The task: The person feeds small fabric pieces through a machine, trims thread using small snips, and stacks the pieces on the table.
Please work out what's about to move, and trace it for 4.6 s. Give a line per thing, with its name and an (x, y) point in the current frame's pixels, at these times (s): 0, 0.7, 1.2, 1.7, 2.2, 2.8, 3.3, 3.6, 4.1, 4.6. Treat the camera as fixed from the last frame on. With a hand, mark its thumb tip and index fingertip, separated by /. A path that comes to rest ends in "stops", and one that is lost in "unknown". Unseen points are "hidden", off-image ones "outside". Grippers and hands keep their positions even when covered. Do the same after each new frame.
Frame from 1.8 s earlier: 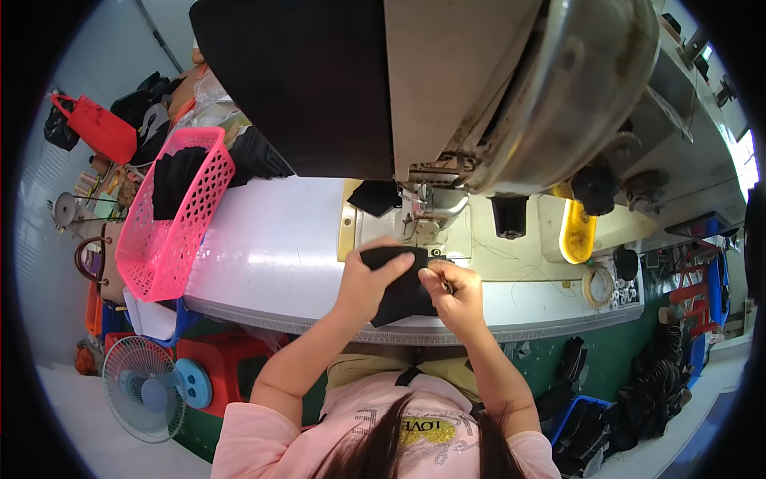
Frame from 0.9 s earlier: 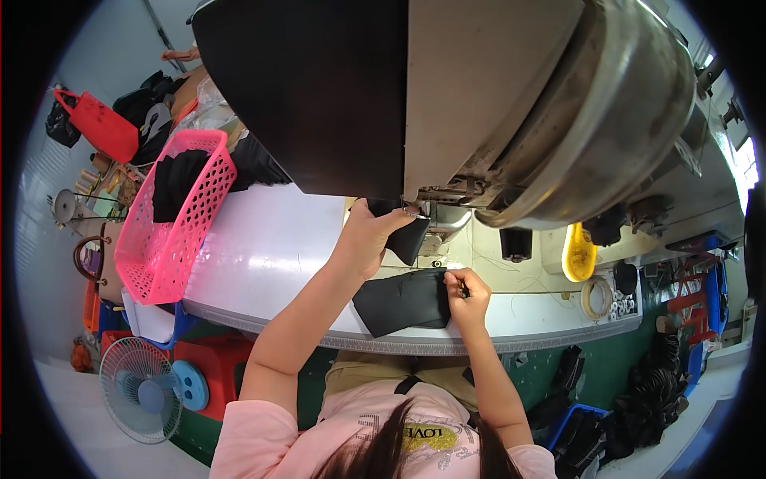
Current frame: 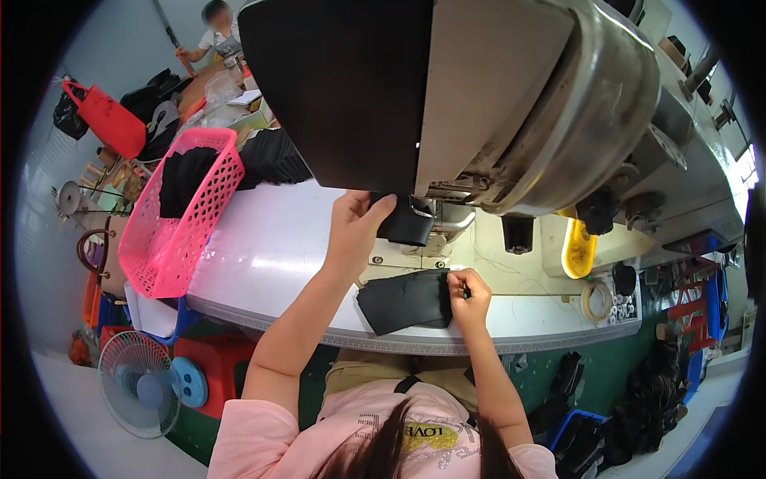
small metal thread snips: (466, 290) (460, 294) (431, 302) (418, 306) (441, 310) (447, 303) (458, 294) stops
black fabric piece: (402, 220) (394, 210) (386, 208) (386, 208) (386, 208) (386, 208) (386, 208) hidden hidden hidden
black fabric piece: (406, 301) (406, 301) (406, 301) (405, 300) (401, 305) (412, 305) (422, 247) (419, 232) (411, 231) (411, 225)
left hand: (392, 198)/(394, 191) (377, 206)/(374, 217) (395, 301)/(385, 288) (388, 284)/(387, 278) (400, 298)/(393, 296) (405, 286)/(397, 278) (423, 228)/(414, 223) (423, 214)/(410, 203) (419, 212)/(408, 198) (414, 197)/(405, 183)
right hand: (451, 276)/(454, 279) (446, 281)/(450, 281) (425, 300)/(434, 292) (418, 304)/(423, 291) (410, 306)/(415, 303) (418, 299)/(425, 303) (436, 278)/(439, 280) (443, 281)/(448, 284) stops

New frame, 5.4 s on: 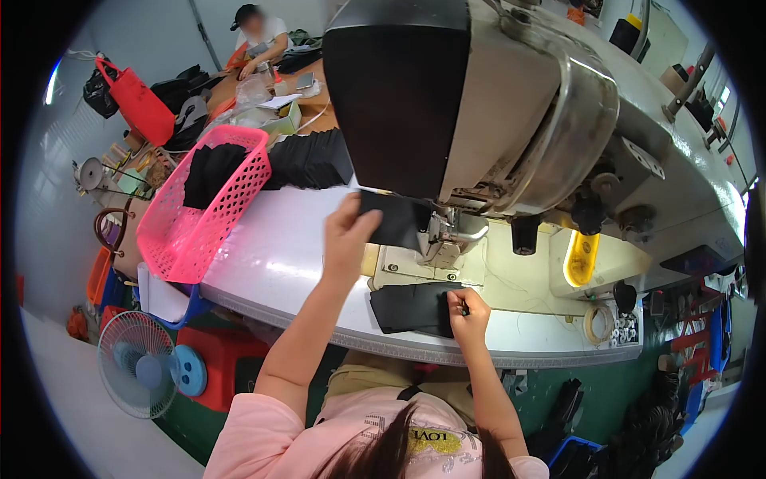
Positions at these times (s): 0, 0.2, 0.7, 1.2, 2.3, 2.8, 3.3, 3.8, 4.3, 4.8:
small metal thread snips: (463, 307) (463, 307) (464, 307) hidden (421, 322) (429, 324) (485, 296) hidden hidden hidden
black fabric piece: (391, 220) (350, 244) (399, 225) (412, 221) hidden hidden hidden hidden hidden hidden
left hand: (377, 214)/(380, 207) (346, 231)/(348, 231) (383, 199)/(384, 208) (410, 178)/(410, 176) (390, 295)/(388, 285) (408, 304)/(402, 288) (409, 301)/(402, 284) (408, 301)/(401, 285) (406, 302)/(403, 290) (400, 303)/(396, 299)

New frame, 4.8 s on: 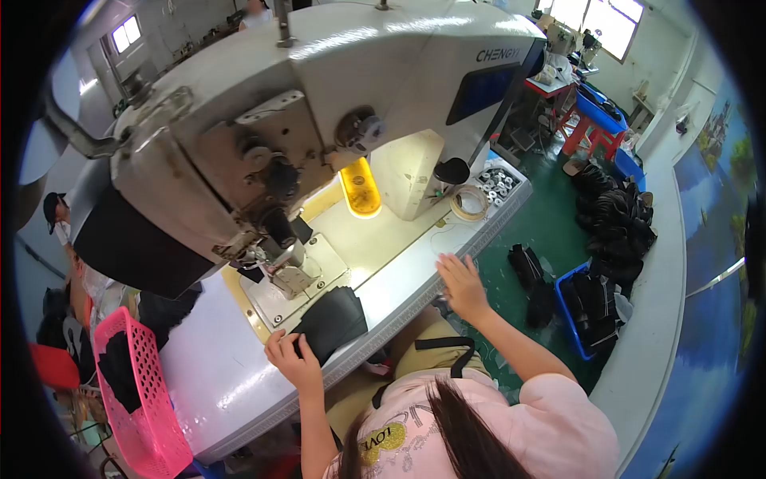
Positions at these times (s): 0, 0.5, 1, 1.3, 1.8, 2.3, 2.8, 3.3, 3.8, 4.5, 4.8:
small metal thread snips: hidden hidden hidden hidden hidden (359, 313) (339, 307) stops
black fabric piece: (328, 322) (314, 323) (305, 321) (326, 329) (328, 331) (326, 325) (321, 341) (324, 334) (318, 337) stops
left hand: (302, 339)/(295, 339) (298, 336)/(294, 333) (293, 335)/(290, 335) (308, 345)/(304, 343) (311, 347)/(310, 340) (307, 330)/(309, 321) (302, 323)/(300, 332) (304, 322)/(301, 332) (313, 324)/(306, 319) stops
right hand: (446, 286)/(442, 267) (467, 297)/(458, 272) (482, 257)/(482, 231) (497, 300)/(492, 285) (493, 294)/(492, 286) (336, 314)/(332, 301) (318, 324)/(319, 319) (320, 324)/(323, 323) (320, 317)/(325, 316) (320, 324)/(324, 322) (320, 323)/(325, 324)

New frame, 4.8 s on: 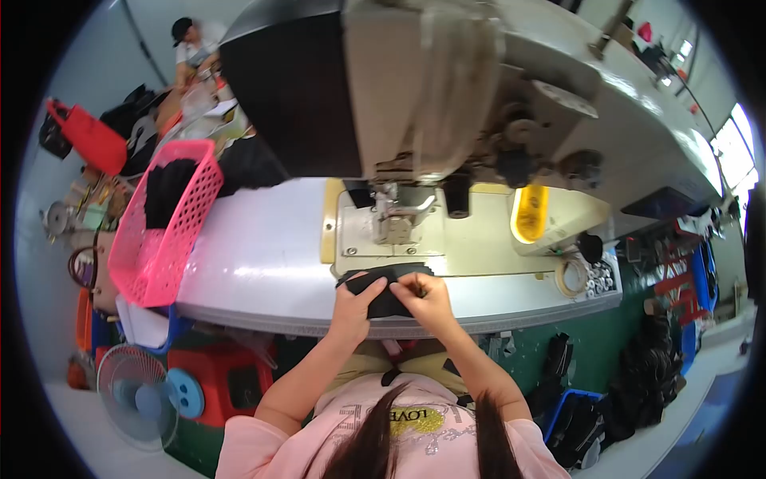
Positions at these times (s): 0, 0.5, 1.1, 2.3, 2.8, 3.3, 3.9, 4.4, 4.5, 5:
small metal thread snips: (415, 289) (418, 278) (428, 268) (432, 277) (431, 277) (432, 279) (423, 287) (383, 263) (384, 261) (390, 256)
black fabric piece: (377, 292) (375, 286) (371, 234) (374, 215) (370, 211) (309, 204) (388, 295) (357, 291) (363, 289) (377, 282)
left hand: (383, 280)/(379, 278) (382, 270)/(379, 268) (382, 220)/(378, 215) (384, 198)/(376, 179) (362, 179)/(357, 167) (302, 194)/(303, 195) (382, 282)/(362, 293) (143, 274)/(210, 262) (80, 258)/(111, 266) unknown
right hand: (393, 286)/(395, 290) (392, 277)/(395, 280) (403, 260)/(401, 266) (417, 264)/(419, 268) (415, 266)/(419, 267) (428, 273)/(421, 275) (395, 282)/(391, 281) (363, 277)/(370, 277) (367, 276)/(373, 275) (379, 268)/(377, 272)

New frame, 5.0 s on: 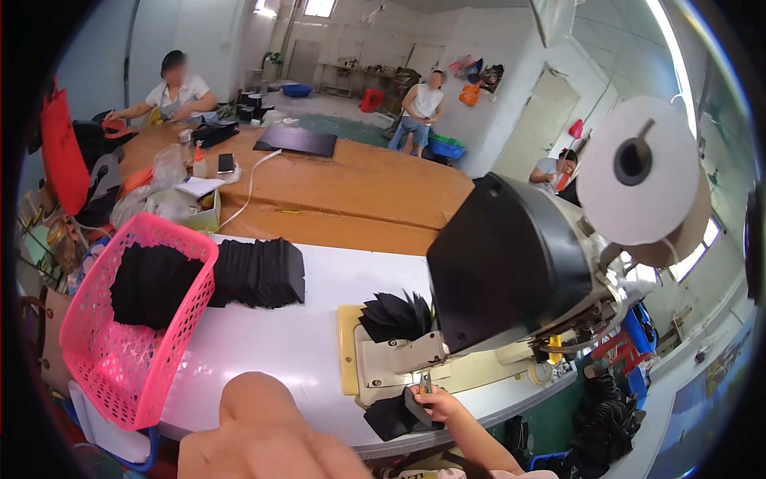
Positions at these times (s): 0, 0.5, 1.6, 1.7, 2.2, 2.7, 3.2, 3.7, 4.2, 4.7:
small metal thread snips: (425, 384) hidden (427, 386) (427, 388) (430, 401) (433, 407) (436, 408) (438, 415) (441, 412) (450, 409)
black fabric piece: (415, 407) hidden (407, 409) (399, 410) (385, 405) (390, 329) hidden hidden hidden hidden
right hand: (417, 396)/(412, 398) (415, 397)/(416, 397) (413, 398)/(414, 394) (408, 400)/(413, 399) (413, 405)/(412, 405) (418, 408)/(416, 408) (436, 415)/(437, 402) (438, 413)/(438, 405) (437, 412)/(438, 402) (445, 410)/(452, 405)

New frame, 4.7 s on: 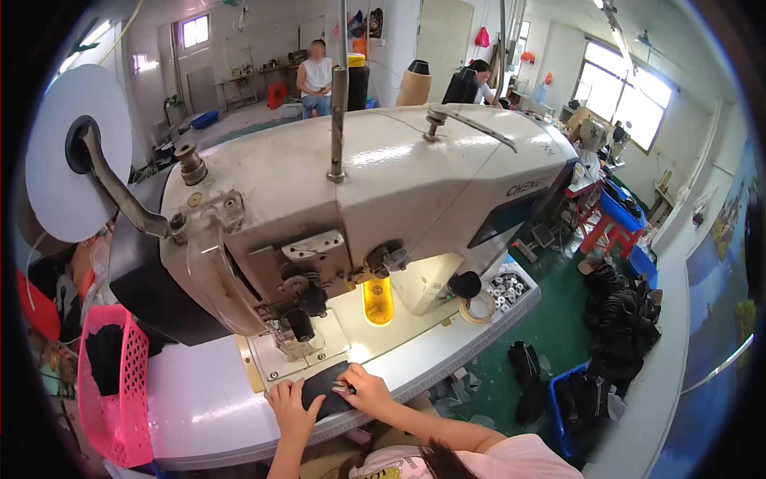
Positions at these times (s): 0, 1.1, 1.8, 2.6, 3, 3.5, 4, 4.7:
small metal thread snips: (343, 387) (344, 391) (337, 385) (330, 368) (339, 361) (363, 364) (361, 367) (357, 368)
black fabric piece: (323, 390) (335, 392) (317, 399) (308, 386) (280, 347) (282, 345) (284, 340) (269, 325)
left hand: (322, 400)/(303, 384) (317, 395)/(306, 383) (298, 390)/(295, 395) (297, 374)/(294, 367) (270, 332)/(267, 330) (270, 331)/(263, 322) (265, 324)/(258, 310) (230, 329)/(230, 322)
right hand: (338, 390)/(344, 382) (351, 385)/(339, 371) (316, 390)/(317, 388) (308, 372)/(314, 377) (318, 362)/(319, 363) (347, 355)/(350, 360) (344, 360)/(348, 364) (342, 361)/(347, 367)

